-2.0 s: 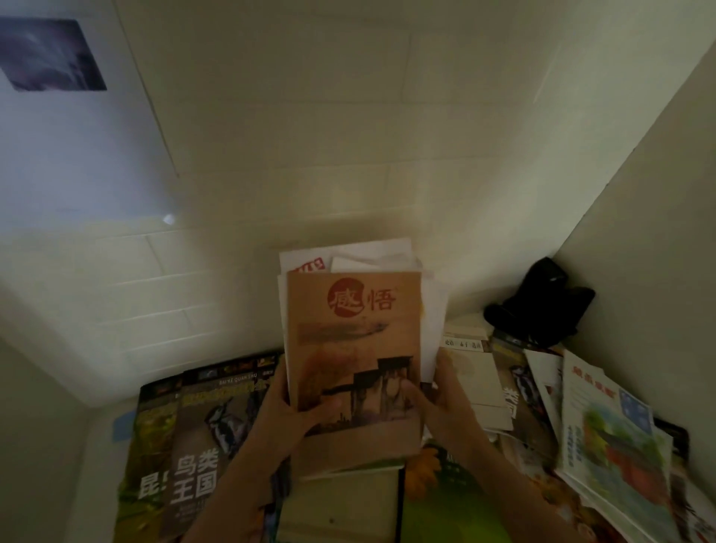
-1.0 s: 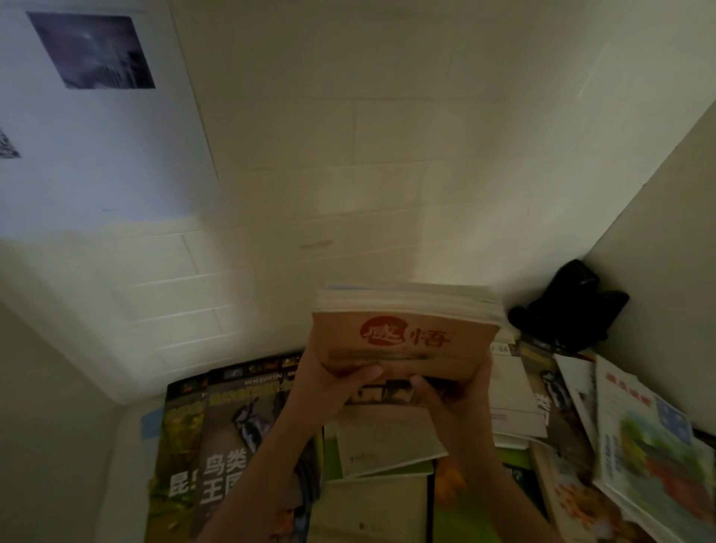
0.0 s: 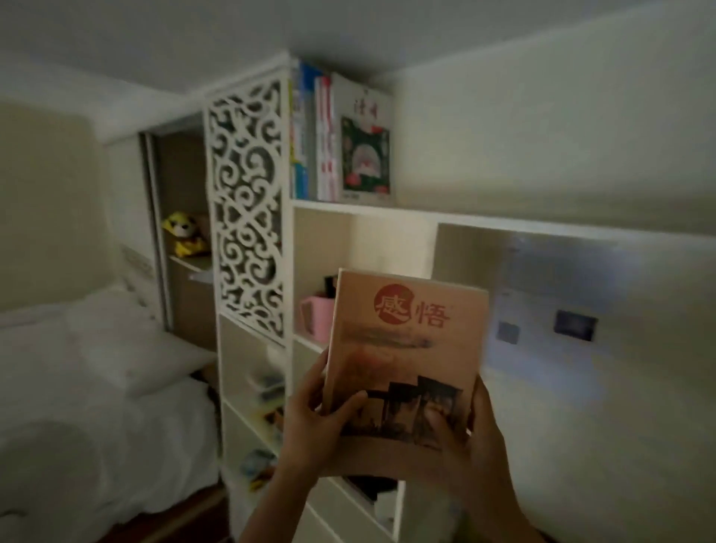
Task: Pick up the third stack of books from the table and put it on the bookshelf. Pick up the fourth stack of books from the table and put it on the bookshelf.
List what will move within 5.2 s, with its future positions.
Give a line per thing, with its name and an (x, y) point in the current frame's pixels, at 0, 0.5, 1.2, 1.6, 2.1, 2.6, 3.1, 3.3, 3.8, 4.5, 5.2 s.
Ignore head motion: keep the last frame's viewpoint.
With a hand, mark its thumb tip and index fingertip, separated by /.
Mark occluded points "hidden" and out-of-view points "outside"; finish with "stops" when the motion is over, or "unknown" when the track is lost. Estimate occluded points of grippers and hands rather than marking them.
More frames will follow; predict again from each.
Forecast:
stack of books with brown cover: (403, 375) (388, 85) (380, 147) (372, 147) (362, 146) (359, 150) hidden hidden hidden hidden hidden
left hand: (364, 398)/(338, 347) (356, 116)/(322, 82) (358, 165)/(346, 134) (355, 164)/(342, 140) (344, 192)/(344, 155) (420, 284)/(426, 275) outside outside unknown
right hand: (425, 405)/(453, 361) (421, 116)/(446, 68) (404, 164)/(410, 144) (396, 165)/(412, 151) (350, 201)/(377, 147) (426, 254)/(421, 248) outside unknown

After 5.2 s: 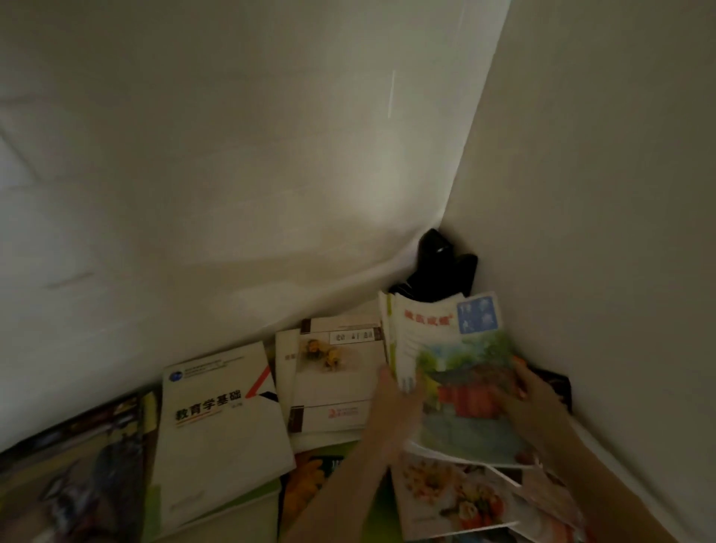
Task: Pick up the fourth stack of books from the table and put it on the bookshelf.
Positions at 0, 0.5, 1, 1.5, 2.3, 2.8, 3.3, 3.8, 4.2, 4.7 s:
stack of books with watercolor cover: (456, 378) (318, 407) (314, 407) (255, 378) (255, 375) (255, 373) (249, 375) (247, 325) (199, 272) (200, 328)
book with woodpecker cover: (415, 376) (415, 376) (435, 321) (313, 410) (269, 370) (266, 372) hidden hidden hidden hidden
orange and black book: hidden (497, 379) (497, 379) (473, 389) (324, 401) (319, 403) (278, 442) (376, 336) (319, 321) (178, 360)
book with reptile cover: hidden (556, 465) (556, 465) (556, 465) (556, 465) (548, 469) (323, 409) (263, 400) (92, 405) (73, 447)
left hand: (425, 373)/(403, 357) (292, 419)/(277, 406) (283, 414)/(273, 402) (291, 430)/(276, 417) (280, 398)/(289, 409) (296, 430)/(281, 415) (268, 392)/(285, 407) (292, 426)/(258, 385) (182, 419)/(135, 368) (188, 437)/(130, 392)
right hand: (491, 391)/(490, 362) (454, 393)/(471, 407) (459, 330)/(468, 315) (461, 389)/(466, 416) (359, 413)/(362, 398) (475, 484)/(507, 449) (307, 462)/(328, 433) (335, 382)/(355, 363) (256, 394)/(261, 350) (234, 413)/(251, 365)

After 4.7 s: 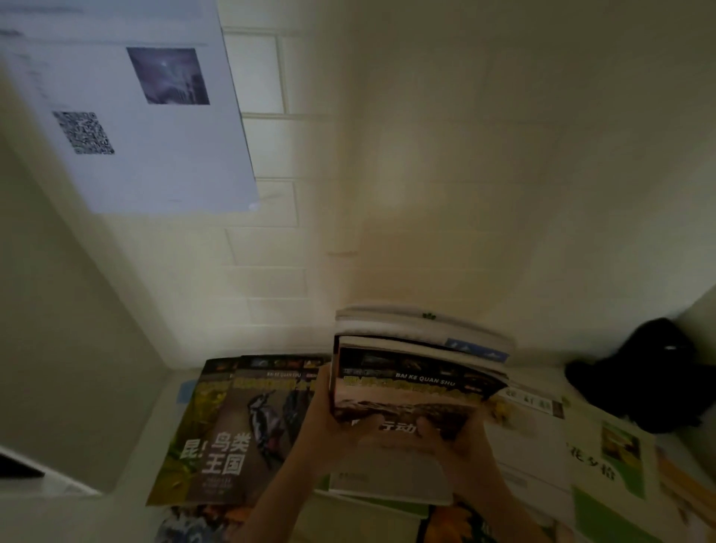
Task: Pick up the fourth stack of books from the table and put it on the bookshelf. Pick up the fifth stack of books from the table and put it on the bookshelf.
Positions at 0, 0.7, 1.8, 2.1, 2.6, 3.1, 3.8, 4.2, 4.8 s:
stack of books with watercolor cover: (420, 330) (297, 222) hidden hidden hidden hidden hidden hidden hidden
orange and black book: (417, 358) (180, 330) hidden hidden hidden hidden hidden hidden hidden
book with reptile cover: (412, 397) (164, 475) hidden hidden hidden hidden hidden hidden hidden
left hand: (376, 422)/(343, 359) (245, 404)/(217, 363) unknown
right hand: (417, 421)/(440, 383) (337, 403)/(355, 355) unknown

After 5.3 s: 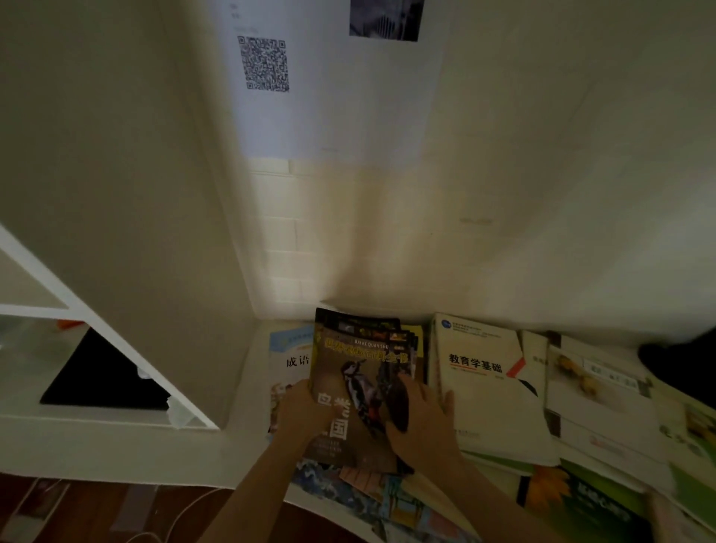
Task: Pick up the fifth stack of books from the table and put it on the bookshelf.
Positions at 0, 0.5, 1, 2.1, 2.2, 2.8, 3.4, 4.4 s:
stack of books with woodpecker cover: (360, 392) (436, 350) (484, 404) (514, 391) (508, 395) (515, 387) (524, 397) hidden
white textbook with red stripe: (490, 386) (490, 386) (490, 386) (557, 328) (552, 337) (548, 328) (553, 346) hidden
left hand: (343, 401)/(321, 390) (412, 355)/(389, 314) (478, 399)/(425, 359) (477, 392)/(468, 340) (467, 393)/(466, 349) (490, 384)/(462, 318) (485, 391)/(465, 329) unknown
right hand: (382, 406)/(401, 366) (470, 358)/(472, 342) (512, 410)/(520, 401) (535, 397)/(589, 366) (532, 397)/(586, 369) (517, 416)/(561, 372) (511, 417)/(531, 395) unknown

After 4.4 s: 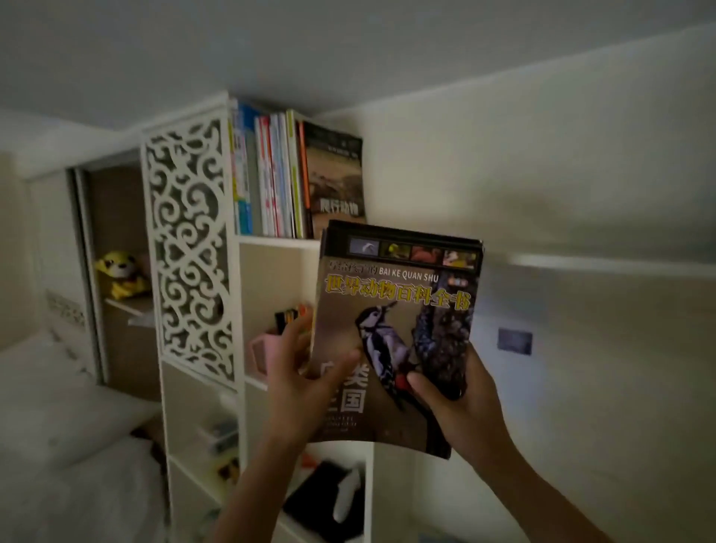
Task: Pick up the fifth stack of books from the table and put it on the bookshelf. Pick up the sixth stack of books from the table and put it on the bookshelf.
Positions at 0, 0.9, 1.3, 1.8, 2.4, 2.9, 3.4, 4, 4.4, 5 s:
stack of books with woodpecker cover: (392, 341) (375, 177) (348, 185) (337, 181) (339, 180) (337, 179) (339, 180) (337, 176) hidden hidden
white textbook with red stripe: hidden (336, 162) (313, 165) (312, 165) (311, 160) (315, 186) (318, 196) (311, 175) hidden hidden
left hand: (357, 356)/(323, 315) (355, 203)/(341, 166) (339, 198)/(314, 168) (329, 220)/(323, 176) (331, 211)/(322, 167) (321, 169)/(314, 136) (327, 155)/(319, 126) (361, 249)/(367, 243) outside outside
right hand: (407, 376)/(429, 331) (395, 200)/(398, 177) (369, 201)/(365, 181) (324, 225)/(341, 174) (326, 232)/(351, 177) (322, 212)/(351, 171) (316, 217)/(345, 170) (364, 233)/(357, 222) outside outside

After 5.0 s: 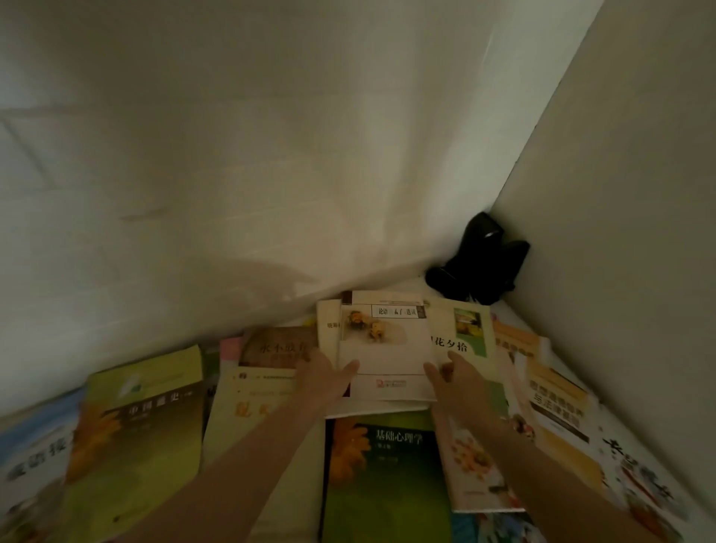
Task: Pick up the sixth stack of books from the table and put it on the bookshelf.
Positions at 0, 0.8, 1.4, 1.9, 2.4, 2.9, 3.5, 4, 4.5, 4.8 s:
white books with yellow figures on cover: (383, 353) (342, 402) (343, 436) (410, 466) hidden hidden hidden hidden hidden hidden
cream and green book: (464, 347) (452, 354) (439, 346) (342, 434) (373, 432) hidden hidden hidden hidden hidden
pink salad cookbook: (481, 459) (481, 459) (481, 459) (481, 459) (487, 426) (387, 434) (414, 423) (399, 418) stops
orange and white textbooks: (557, 420) (557, 420) (557, 420) (557, 420) (557, 420) (557, 420) (556, 434) (567, 430) (561, 400) (582, 406)
left hand: (360, 360)/(328, 358) (299, 407)/(286, 413) (299, 443)/(283, 434) (322, 452)/(290, 440) (351, 448)/(320, 429) (333, 402)/(347, 421) (409, 426)/(361, 413) (515, 397)/(485, 363) (509, 392)/(511, 369) (523, 381)/(504, 357)
right hand: (424, 365)/(440, 361) (478, 376)/(503, 366) (482, 365)/(474, 346) (427, 433)/(423, 432) (512, 433)/(511, 435) (428, 425)/(424, 435) (544, 460)/(563, 449) (570, 456)/(571, 447) (558, 413)/(563, 409) (584, 409)/(582, 406)

